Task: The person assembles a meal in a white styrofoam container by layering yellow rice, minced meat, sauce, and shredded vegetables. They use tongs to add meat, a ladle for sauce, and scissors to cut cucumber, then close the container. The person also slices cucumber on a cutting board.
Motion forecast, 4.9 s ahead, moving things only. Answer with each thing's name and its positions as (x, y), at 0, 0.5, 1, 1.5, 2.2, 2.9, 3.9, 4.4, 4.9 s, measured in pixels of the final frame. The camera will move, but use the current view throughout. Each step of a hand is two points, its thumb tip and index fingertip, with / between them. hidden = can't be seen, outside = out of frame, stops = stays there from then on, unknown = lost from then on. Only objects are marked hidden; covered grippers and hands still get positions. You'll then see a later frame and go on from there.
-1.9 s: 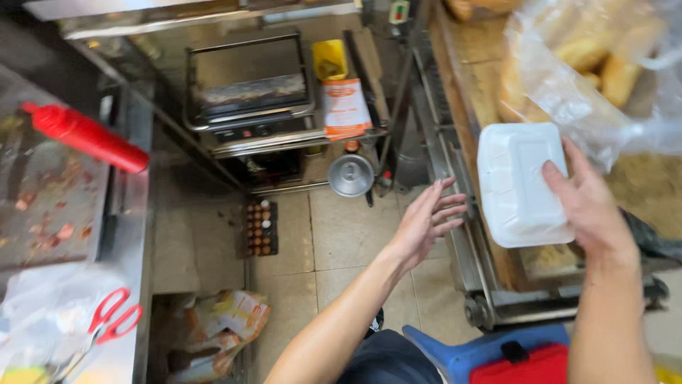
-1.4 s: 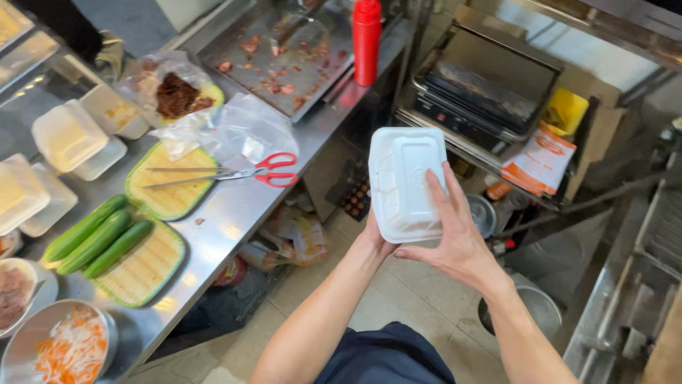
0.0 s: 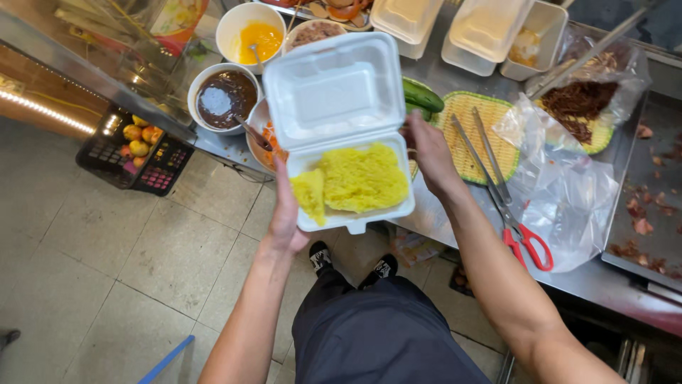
white styrofoam container: (339, 137) (228, 90) (254, 77) (254, 77) (262, 72) (271, 56) (256, 37) (265, 42) (269, 43)
metal spoon: (299, 80) (319, 46) (329, 23) (336, 34) (342, 49) (316, 18) outside (324, 13) outside
left hand: (277, 161)/(319, 141) (187, 130)/(223, 107) (212, 106)/(248, 92) (216, 105)/(248, 92) (221, 99)/(249, 86) (243, 87)/(265, 72) (230, 80)/(257, 60) (235, 79)/(265, 60) (234, 83)/(263, 61)
right hand: (409, 120)/(389, 116) (328, 58)/(326, 52) (348, 56)/(344, 51) (354, 61)/(350, 59) (354, 79)/(349, 72) (366, 72)/(360, 60) (404, 22)/(394, 26) (383, 67)/(375, 69) (400, 32)/(390, 31)

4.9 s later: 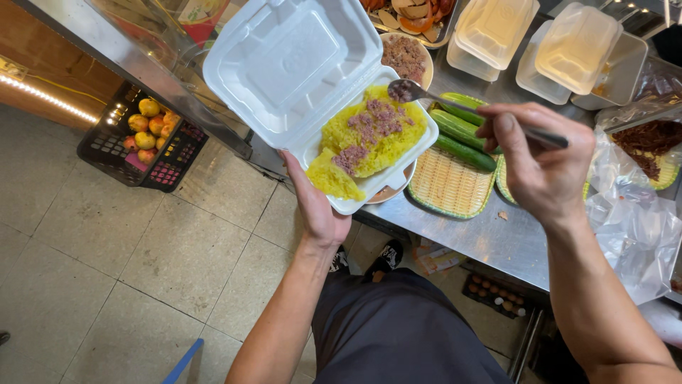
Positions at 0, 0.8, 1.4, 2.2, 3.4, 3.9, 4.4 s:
white styrofoam container: (322, 103) (354, 115) (479, 121) (563, 174) (517, 171) (519, 175) (512, 144)
metal spoon: (474, 111) (499, 117) (435, 102) (353, 82) stops
red squeeze bottle: hidden hidden outside outside (670, 270) (681, 288) (623, 245)
left hand: (281, 155)/(308, 117) (288, 155)/(331, 126) (394, 141)/(422, 126) (471, 164)/(508, 173) (448, 165)/(477, 173) (443, 164)/(476, 176) (430, 142)/(463, 148)
right hand: (490, 122)/(476, 117) (508, 119)/(494, 116) (540, 169)/(537, 155) outside (653, 281)/outside outside outside/(641, 242)

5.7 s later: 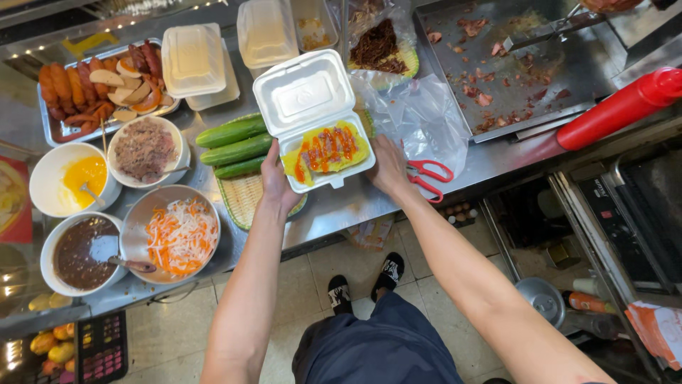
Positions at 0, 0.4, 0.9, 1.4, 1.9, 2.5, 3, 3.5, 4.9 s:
white styrofoam container: (314, 122) (317, 130) (482, 160) (482, 160) (482, 160) (482, 160) (482, 160) (482, 160) hidden
metal tongs: (386, 155) (422, 152) (545, 190) (545, 190) (545, 190) (545, 190) (545, 190) (545, 190) hidden
green cucumber: (231, 131) (231, 131) (231, 131) (231, 131) (231, 131) (231, 131) (231, 131) (226, 96) outside
left hand: (275, 141)/(307, 134) (282, 139)/(303, 137) (514, 168)/(491, 172) unknown
right hand: (368, 161)/(369, 142) (422, 185)/(436, 171) outside outside outside outside (307, 131)/(310, 107) (277, 111)/(270, 87) outside

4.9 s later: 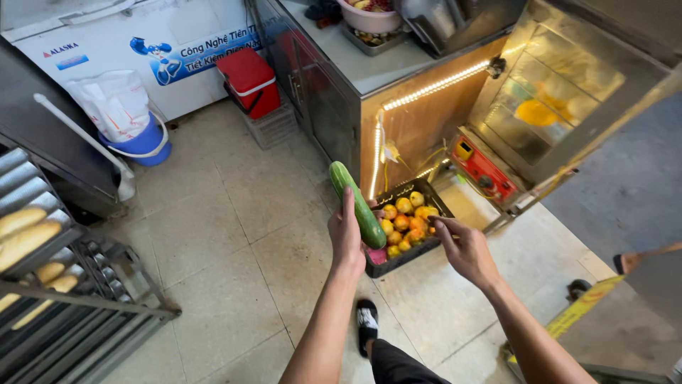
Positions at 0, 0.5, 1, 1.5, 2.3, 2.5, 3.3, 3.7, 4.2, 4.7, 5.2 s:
green cucumber: (357, 205) (308, 126) (296, 48) (353, 31) (362, 39) (371, 44) (372, 50) (370, 49) (379, 37) (381, 46) (376, 50)
left hand: (349, 190)/(361, 196) (303, 60)/(303, 66) outside outside outside outside outside outside outside outside outside
right hand: (438, 224)/(434, 217) (353, 40)/(346, 43) outside outside (386, 20)/(405, 8) (381, 14)/outside outside outside outside outside outside

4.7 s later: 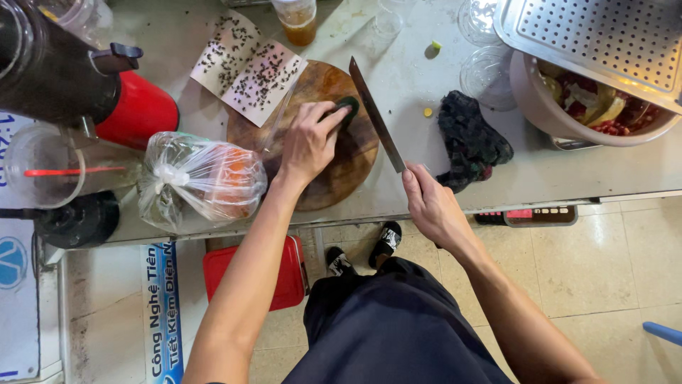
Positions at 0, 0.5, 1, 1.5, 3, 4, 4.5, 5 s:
green cucumber: (334, 116) (340, 123) (340, 122) (303, 112) (322, 112) (326, 115) (326, 110) (317, 107)
large kitchen knife: (379, 119) (374, 115) (373, 118) (379, 106) (338, 119) (317, 107) (322, 116) (345, 159)
left hand: (338, 128)/(343, 100) (340, 138)/(359, 114) (342, 138)/(358, 112) (313, 123)/(298, 97) (307, 104)/(310, 105) (313, 105)/(317, 106) (313, 104)/(315, 109) (336, 107)/(309, 82)
right hand: (407, 174)/(404, 168) (402, 170)/(399, 164) (397, 169)/(395, 170) (406, 164)/(412, 144) (377, 176)/(380, 156) (363, 179)/(371, 156) (363, 187)/(369, 170) (366, 192)/(374, 183)

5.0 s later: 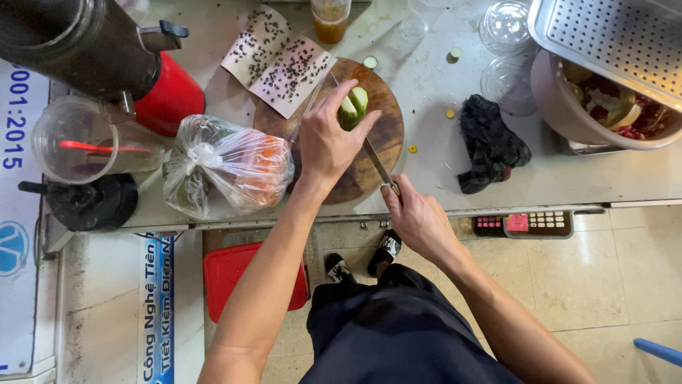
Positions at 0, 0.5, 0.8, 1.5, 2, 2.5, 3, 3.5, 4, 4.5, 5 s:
green cucumber: (353, 107) (333, 100) (349, 140) (357, 155) (359, 158) (354, 155) (355, 152) (348, 150) (353, 150) stops
large kitchen knife: (375, 158) (411, 184) (419, 160) (371, 140) (377, 162) (361, 142) (370, 136) (372, 152) (375, 143) (365, 141) (368, 139)
left hand: (371, 107)/(347, 83) (334, 70)/(321, 76) (346, 107)/(333, 104) (354, 157)/(345, 134) (354, 160)/(349, 140) (351, 157)/(348, 141) (351, 159)/(348, 138) (346, 147)/(340, 130) (347, 156)/(343, 143) (353, 155)/(351, 142) (352, 156)/(349, 140)
right hand: (390, 193)/(396, 186) (452, 227)/(458, 237) (449, 218)/(447, 210) (400, 194)/(400, 179) (399, 203)/(401, 187) (392, 193)/(394, 182) (390, 185)/(392, 176) (391, 188)/(390, 175) (397, 187)/(402, 185) (395, 191)/(397, 185) (394, 185)/(397, 181)

